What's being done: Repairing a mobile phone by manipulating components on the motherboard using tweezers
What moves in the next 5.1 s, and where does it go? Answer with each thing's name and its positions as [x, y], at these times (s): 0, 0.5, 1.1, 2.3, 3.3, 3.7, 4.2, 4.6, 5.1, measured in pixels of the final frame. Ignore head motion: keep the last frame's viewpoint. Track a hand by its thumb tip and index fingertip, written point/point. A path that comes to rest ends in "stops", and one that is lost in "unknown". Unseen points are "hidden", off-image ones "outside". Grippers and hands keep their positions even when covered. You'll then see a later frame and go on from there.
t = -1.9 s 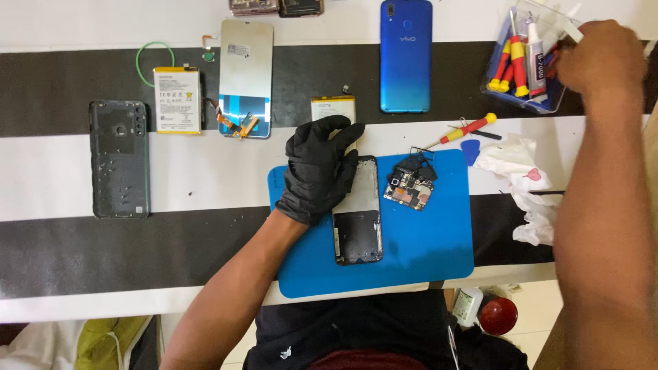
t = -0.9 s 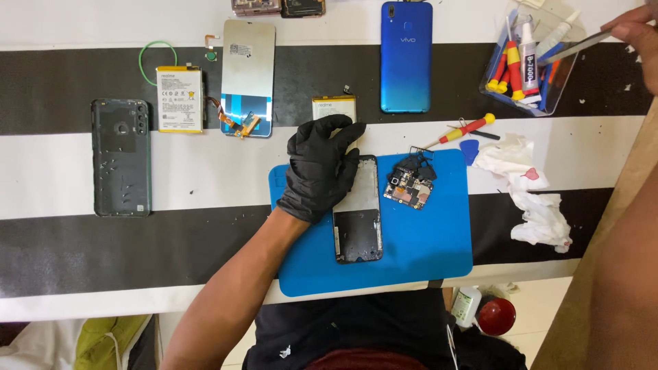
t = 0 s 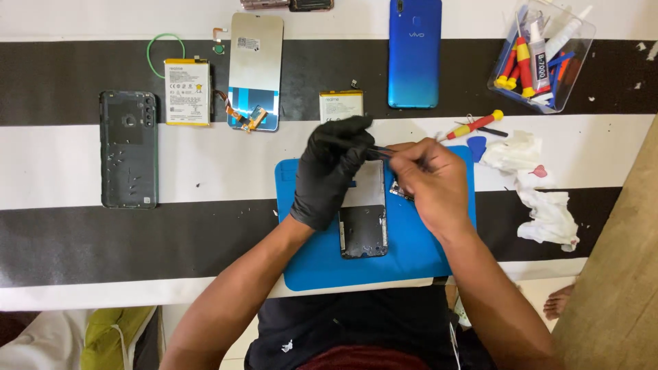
straight silver tweezers: [389, 152] [467, 132] [418, 164] [422, 158] [420, 165] [422, 164] [431, 158] [464, 150] [460, 147]
dark curved tweezers: [350, 146] [361, 145] [363, 145] [359, 141] [361, 143] [361, 143] [359, 143] [363, 152] [353, 143]
left hand: [370, 140]/[362, 123] [376, 144]/[369, 140] [378, 150]/[371, 138] [363, 158]/[372, 133] [366, 158]/[371, 136] [367, 155]/[370, 134] [372, 159]/[374, 141] [374, 147]/[367, 139] [366, 149]/[365, 131]
right hand: [394, 159]/[399, 165] [455, 145]/[429, 153] [387, 176]/[393, 166] [388, 171]/[397, 177] [383, 174]/[393, 176] [385, 172]/[398, 176] [391, 170]/[402, 175] [413, 157]/[420, 165] [414, 145]/[423, 149]

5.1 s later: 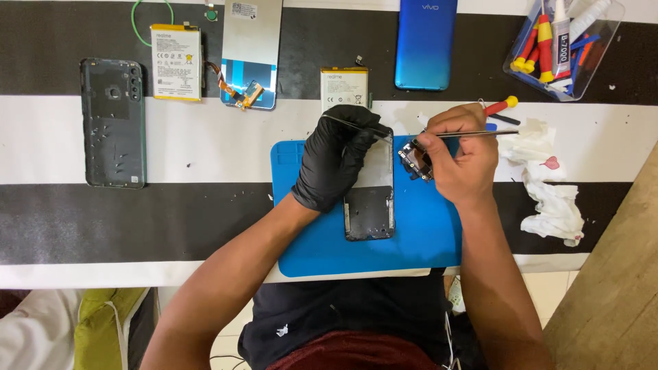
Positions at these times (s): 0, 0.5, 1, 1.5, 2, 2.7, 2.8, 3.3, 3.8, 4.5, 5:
straight silver tweezers: [471, 134] [473, 135] [463, 132] [461, 132] [445, 135] [426, 142] [428, 139] [441, 139] [428, 140] [427, 133] [431, 130]
dark curved tweezers: [356, 125] [379, 122] [375, 119] [384, 127] [362, 121] [361, 122] [360, 121] [355, 124] [360, 124] [356, 123] [353, 123]
left hand: [369, 133]/[369, 114] [396, 135]/[392, 114] [374, 113]/[388, 104] [398, 127]/[401, 113] [365, 128]/[369, 100] [367, 127]/[369, 100] [367, 128]/[369, 101] [364, 137]/[366, 112] [367, 142]/[369, 119] stops
right hand: [421, 130]/[431, 135] [425, 125]/[435, 128] [427, 123]/[436, 124] [424, 120]/[433, 123] [400, 139]/[414, 141] [390, 138]/[403, 149] [393, 136]/[403, 145] [400, 139]/[410, 148] [390, 138]/[400, 147] [390, 131]/[397, 134] [399, 122]/[404, 133]

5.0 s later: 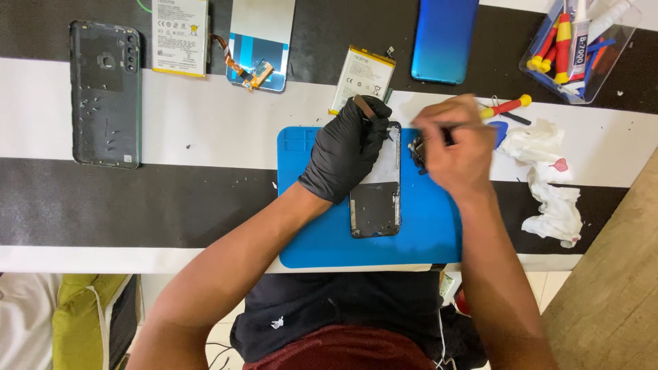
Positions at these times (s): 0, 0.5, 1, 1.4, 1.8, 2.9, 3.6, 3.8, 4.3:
straight silver tweezers: [452, 125] [443, 133] [446, 135] [478, 123] [450, 128] [436, 116] [440, 113] [440, 112] [435, 109]
left hand: [385, 135]/[389, 114] [379, 139]/[383, 118] [382, 136]/[386, 117] [386, 151]/[378, 107] [386, 130]/[380, 108] [380, 122]/[385, 103] [380, 129]/[381, 102] stops
right hand: [419, 115]/[423, 127] [405, 128]/[413, 136] [406, 128]/[412, 134] [425, 115]/[432, 126] [412, 135]/[423, 129] [401, 120]/[408, 130] [405, 125]/[409, 124] stops

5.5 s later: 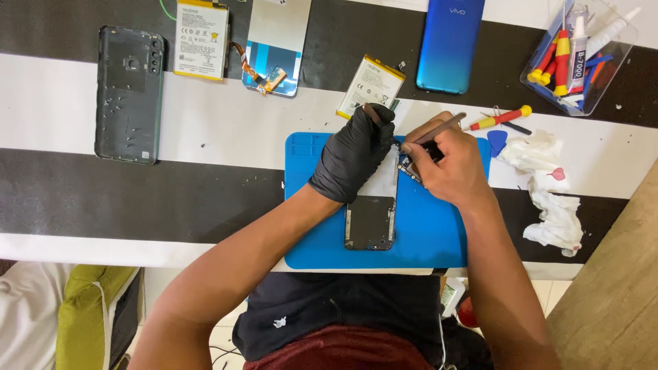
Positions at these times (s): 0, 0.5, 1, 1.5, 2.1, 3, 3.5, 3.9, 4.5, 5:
straight silver tweezers: [436, 131] [441, 125] [436, 134] [443, 131] [439, 138] [475, 136] [444, 154] [481, 136] [461, 147] [466, 140]
dark curved tweezers: [376, 119] [375, 120] [376, 120] [376, 120] [381, 122] [391, 118] [391, 118] [393, 118] [392, 133] [391, 132]
left hand: [387, 143]/[385, 108] [391, 141]/[381, 102] [381, 139]/[386, 108] [393, 149]/[382, 110] [396, 133]/[387, 115] [402, 135]/[402, 109] [406, 143]/[400, 108] [409, 113]/[404, 105] [408, 141]/[408, 110] [396, 153]/[407, 118]
right hand: [407, 142]/[406, 144] [411, 136]/[410, 135] [405, 140]/[406, 145] [408, 140]/[409, 142] [407, 147]/[408, 152] [435, 126]/[445, 116] [417, 136]/[424, 128] [441, 127]/[451, 118] [430, 127]/[437, 120] [433, 124]/[438, 119]

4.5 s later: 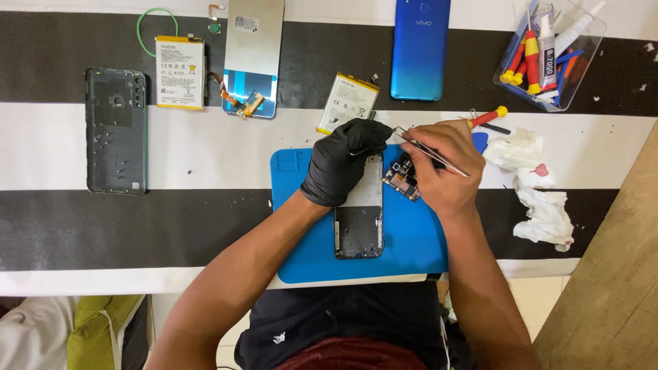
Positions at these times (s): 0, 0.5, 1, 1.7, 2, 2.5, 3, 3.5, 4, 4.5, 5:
straight silver tweezers: [434, 155] [438, 148] [447, 140] [444, 147] [447, 141] [425, 147] [415, 155] [418, 151] [413, 155] [414, 155] [448, 132]
dark curved tweezers: [372, 144] [374, 142] [378, 143] [379, 139] [369, 141] [357, 140] [358, 139] [358, 137] [353, 134] stops
left hand: [388, 151]/[386, 121] [381, 162]/[387, 128] [391, 164]/[392, 133] [379, 155]/[386, 130] [378, 151]/[372, 119] [361, 145]/[371, 136] [360, 146]/[371, 131] [371, 164]/[364, 130] [359, 154]/[358, 124] [362, 162]/[366, 129] [374, 149]/[367, 127]
right hand: [403, 137]/[407, 131] [406, 134]/[409, 130] [413, 134]/[416, 131] [412, 131]/[413, 128] [412, 131]/[418, 122] [398, 153]/[412, 147] [393, 156]/[406, 156] [388, 156]/[405, 151] [387, 157]/[404, 157] [388, 156]/[405, 156] [418, 131]/[435, 129]

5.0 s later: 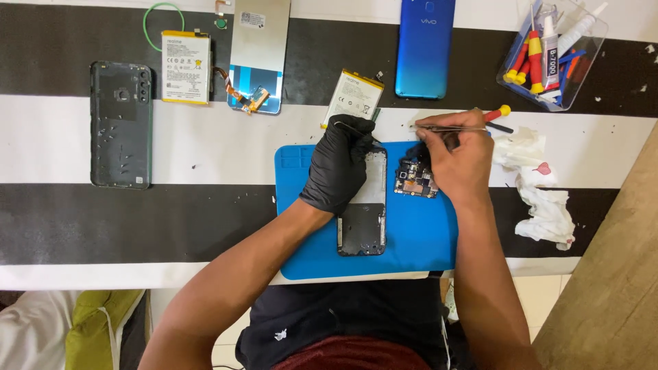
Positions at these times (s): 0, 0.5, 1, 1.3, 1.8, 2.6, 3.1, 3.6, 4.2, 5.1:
straight silver tweezers: [450, 127] [444, 135] [450, 131] [454, 134] [423, 157] [418, 163] [424, 159] [419, 160] [418, 166] [421, 180]
dark curved tweezers: [354, 131] [374, 130] [369, 124] [363, 125] [367, 138] [375, 146] [371, 143] [372, 147] [375, 146] [382, 155]
left hand: [376, 146]/[369, 122] [375, 127]/[379, 108] [385, 127]/[382, 112] [368, 129]/[375, 111] [372, 137]/[374, 126] [381, 148]/[381, 138] [382, 152]/[380, 135] [377, 145]/[379, 125] [386, 153]/[382, 128] [395, 166]/[389, 135]
right hand: [420, 126]/[437, 124] [406, 132]/[425, 130] [413, 129]/[434, 127] [417, 131]/[438, 128] [394, 165]/[405, 160] [394, 166]/[402, 168] [399, 169]/[405, 164] [397, 173]/[403, 179] [395, 167]/[396, 173] [397, 176]/[397, 183]

